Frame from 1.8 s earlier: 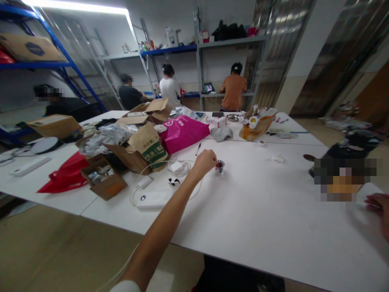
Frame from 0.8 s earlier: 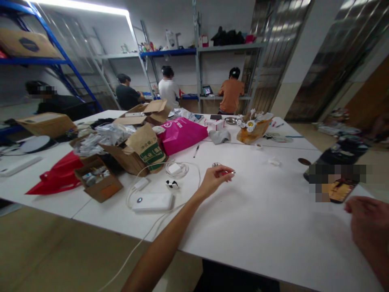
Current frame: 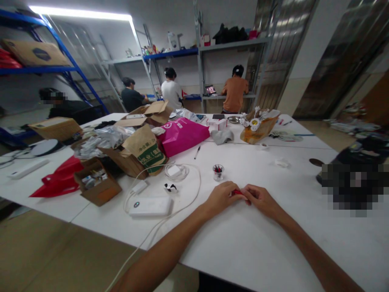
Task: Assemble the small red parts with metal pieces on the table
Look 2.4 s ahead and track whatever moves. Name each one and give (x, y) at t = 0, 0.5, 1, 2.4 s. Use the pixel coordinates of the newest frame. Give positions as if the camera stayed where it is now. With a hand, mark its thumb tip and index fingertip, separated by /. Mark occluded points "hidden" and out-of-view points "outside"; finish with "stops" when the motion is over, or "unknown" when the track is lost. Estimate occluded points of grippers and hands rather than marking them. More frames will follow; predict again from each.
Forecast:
left hand: (247, 199)/(239, 195) (242, 193)/(241, 191) (241, 190)/(239, 200) (238, 188)/(233, 192)
right hand: (241, 190)/(245, 200) (243, 190)/(244, 195) (243, 192)/(242, 194) (258, 181)/(260, 180)

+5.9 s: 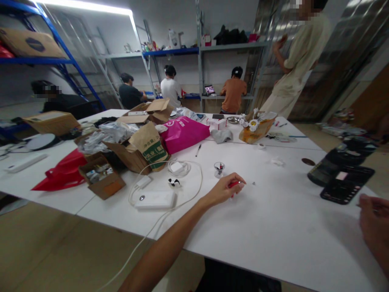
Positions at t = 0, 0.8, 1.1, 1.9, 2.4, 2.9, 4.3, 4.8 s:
red banana plug: (235, 184) (250, 196) (252, 194) (254, 191) (246, 180) (241, 192) (235, 193) hidden
small metal nut: hidden hidden hidden hidden (266, 185) (263, 185) (254, 189) (253, 188)
left hand: (246, 186)/(246, 186) (253, 198)/(246, 198) (252, 196)/(243, 198) (249, 191)/(248, 197) (244, 178)/(244, 187) (244, 196)/(248, 190) (237, 196)/(237, 191) (234, 195)/(238, 190)
right hand: (350, 194)/(358, 199) (254, 192)/(259, 204) (254, 195)/(255, 194) (258, 193)/(255, 191) (268, 188)/(271, 183) (265, 187)/(264, 186) (255, 192)/(254, 191) (255, 192)/(254, 191)

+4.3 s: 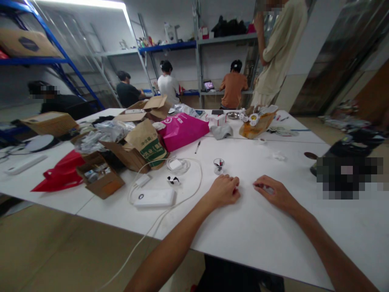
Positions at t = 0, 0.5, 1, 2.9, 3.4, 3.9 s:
left hand: (237, 192)/(237, 187) (234, 192)/(238, 186) (234, 192)/(237, 187) (218, 165)/(217, 165) (217, 162)/(220, 158) (221, 153)/(222, 153)
right hand: (255, 188)/(254, 187) (255, 188)/(255, 187) (256, 188)/(255, 186) (286, 175)/(287, 173) unknown

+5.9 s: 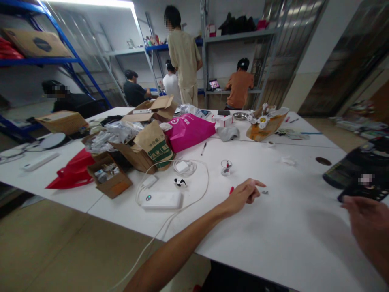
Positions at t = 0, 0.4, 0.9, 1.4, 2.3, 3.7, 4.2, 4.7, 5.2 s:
black banana plug: hidden (250, 195) (256, 193) (259, 191) (262, 187) (247, 190) (240, 194) stops
left hand: (258, 184)/(264, 190) (266, 198)/(261, 199) (258, 198)/(261, 194) (261, 192)/(259, 198) (262, 185)/(261, 195) (250, 195)/(253, 186) (241, 196)/(243, 189) (229, 159)/(226, 162) (228, 162)/(229, 163)
right hand: (345, 200)/(353, 202) (259, 192)/(266, 206) (259, 191)/(265, 204) (262, 190)/(262, 191) (266, 190)/(265, 187) (275, 191)/(276, 189) (272, 194)/(270, 191) (276, 187)/(276, 188) (277, 185)/(277, 188)

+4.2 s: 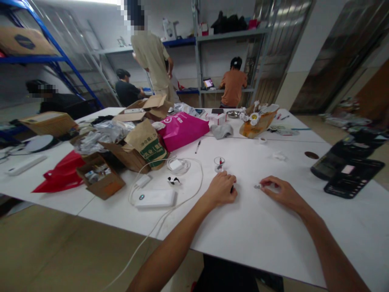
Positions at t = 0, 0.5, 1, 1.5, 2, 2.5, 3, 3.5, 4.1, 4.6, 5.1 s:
red banana plug: hidden hidden hidden (224, 153) (243, 204) (247, 211) (246, 210) (245, 209) (246, 211) (230, 194) (238, 197)
small metal nut: hidden hidden hidden hidden hidden hidden hidden hidden (254, 210) (264, 205) (271, 188)
left hand: (234, 191)/(236, 185) (221, 156)/(218, 158) (221, 159)/(222, 160) (223, 149)/(222, 148) (244, 207)/(249, 204) (242, 213)/(244, 210) (244, 213)/(239, 219) (244, 214)/(244, 210) (241, 210)/(238, 223) (226, 196)/(230, 204) (240, 200)/(243, 193)
right hand: (263, 188)/(261, 185) (266, 180)/(266, 182) (267, 179)/(267, 182) (273, 176)/(273, 178) (247, 207)/(250, 219) (253, 206)/(255, 222) (253, 210)/(251, 213) (251, 212)/(251, 208) (254, 213)/(255, 208) (266, 206)/(269, 200) (272, 190)/(272, 190)

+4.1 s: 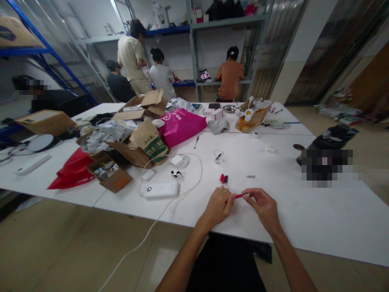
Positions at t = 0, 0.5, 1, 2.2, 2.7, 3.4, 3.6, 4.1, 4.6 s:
red banana plug: (238, 196) (225, 183) (232, 186) (230, 181) stops
black banana plug: (218, 157) (218, 157) (218, 157) (218, 157) (218, 157) (220, 154) (219, 152) (237, 200) (237, 199)
small metal nut: (245, 195) (253, 191) (260, 177) hidden hidden (257, 176) stops
left hand: (234, 195)/(232, 206) (222, 185)/(226, 191) (234, 187)/(236, 182) (304, 255)/(306, 230) (226, 192)/(227, 186) (220, 154)/(221, 154) (219, 150)/(220, 150) (244, 202)/(244, 200) (240, 202)/(238, 195)
right hand: (244, 197)/(246, 193) (254, 191)/(257, 187) (260, 178)/(261, 178) (227, 159)/(228, 158) (229, 167)/(230, 166) (270, 176)/(270, 175) (274, 175)/(274, 174) (244, 196)/(244, 203) (243, 197)/(243, 204)

